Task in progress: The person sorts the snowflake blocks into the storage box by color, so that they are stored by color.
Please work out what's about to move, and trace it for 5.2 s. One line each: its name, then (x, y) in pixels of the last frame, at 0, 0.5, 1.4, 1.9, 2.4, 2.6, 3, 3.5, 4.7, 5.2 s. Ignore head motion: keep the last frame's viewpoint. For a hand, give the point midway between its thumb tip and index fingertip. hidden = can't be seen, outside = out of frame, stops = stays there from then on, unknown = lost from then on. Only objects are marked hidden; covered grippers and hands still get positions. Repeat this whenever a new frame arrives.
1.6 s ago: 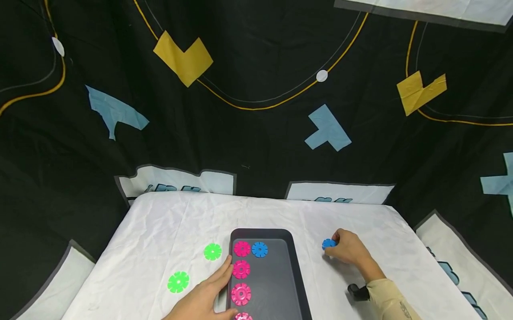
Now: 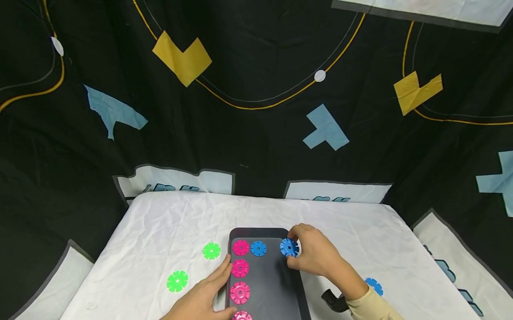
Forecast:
blue snowflake block: (289, 247) (275, 253) (257, 267) stops
blue snowflake block: (374, 286) (374, 286) (374, 286) (374, 286) (374, 286) (374, 286) (374, 286) (374, 286) (356, 279) (336, 270)
right hand: (283, 248) (268, 251) (256, 269) (254, 266) (272, 250) (288, 246) (320, 250) (358, 273) (347, 279) (327, 269)

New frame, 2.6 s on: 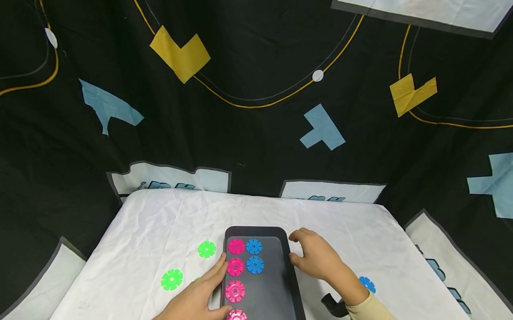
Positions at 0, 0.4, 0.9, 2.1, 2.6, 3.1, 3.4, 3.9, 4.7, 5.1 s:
blue snowflake block: (367, 284) (367, 284) (367, 284) (350, 278) (332, 269) (308, 265) (291, 268) (262, 280) (255, 286) (256, 286)
right hand: (284, 245) (315, 249) (352, 271) (341, 278) (322, 268) (299, 265) (282, 268) (255, 279) (249, 287) (253, 282)

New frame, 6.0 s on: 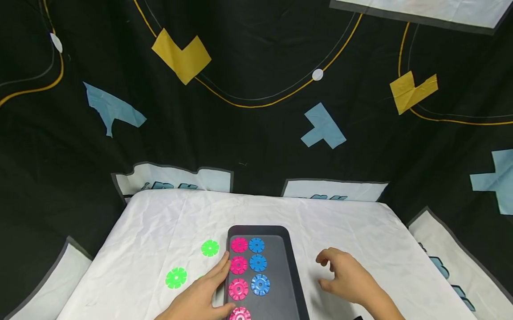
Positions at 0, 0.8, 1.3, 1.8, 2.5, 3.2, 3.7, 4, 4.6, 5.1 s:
blue snowflake block: (388, 316) (388, 316) (384, 317) (380, 319) (326, 286) (271, 301) (258, 313) stops
right hand: (312, 271) (370, 312) unknown

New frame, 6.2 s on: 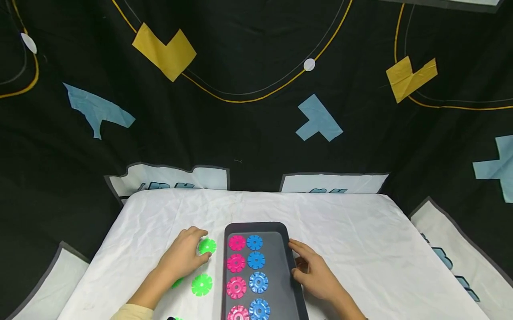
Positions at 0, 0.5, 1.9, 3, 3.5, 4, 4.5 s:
green snowflake block: (207, 246) (208, 246) (227, 232) (277, 238) stops
left hand: (204, 242) (204, 246) (223, 232) (269, 240) (270, 244) (272, 231) (264, 225)

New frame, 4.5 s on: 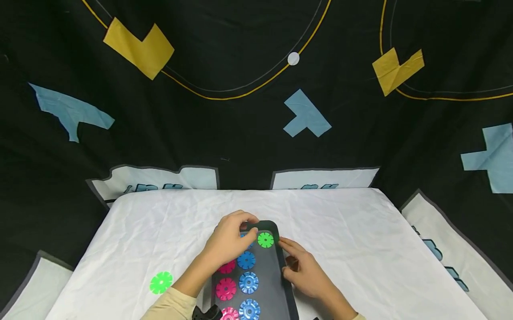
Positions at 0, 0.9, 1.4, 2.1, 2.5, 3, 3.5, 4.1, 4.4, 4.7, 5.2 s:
green snowflake block: (189, 287) (189, 287) (190, 287) (191, 285) (206, 269) (243, 252) (269, 252) (268, 258) stops
left hand: (252, 225) (201, 268) (190, 287) (186, 285) (202, 269) (239, 252) (262, 252) (262, 256) (252, 235) (222, 226) (173, 252)

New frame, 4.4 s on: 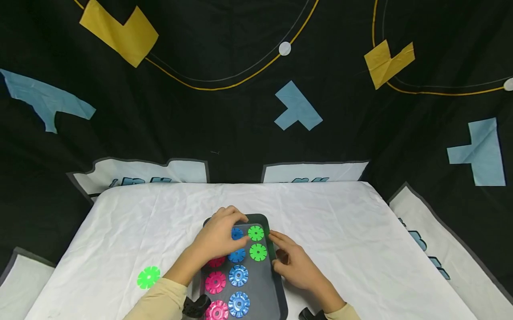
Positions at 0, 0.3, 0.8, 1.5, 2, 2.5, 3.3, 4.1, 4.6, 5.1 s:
green snowflake block: (148, 277) (148, 277) (148, 277) (148, 277) (154, 278) (153, 281) (177, 262) (246, 246) (259, 267) (261, 271)
left hand: (243, 230) (212, 221) (161, 248) (146, 278) (154, 277) (154, 279) (175, 263) (242, 248) (254, 269) (254, 271)

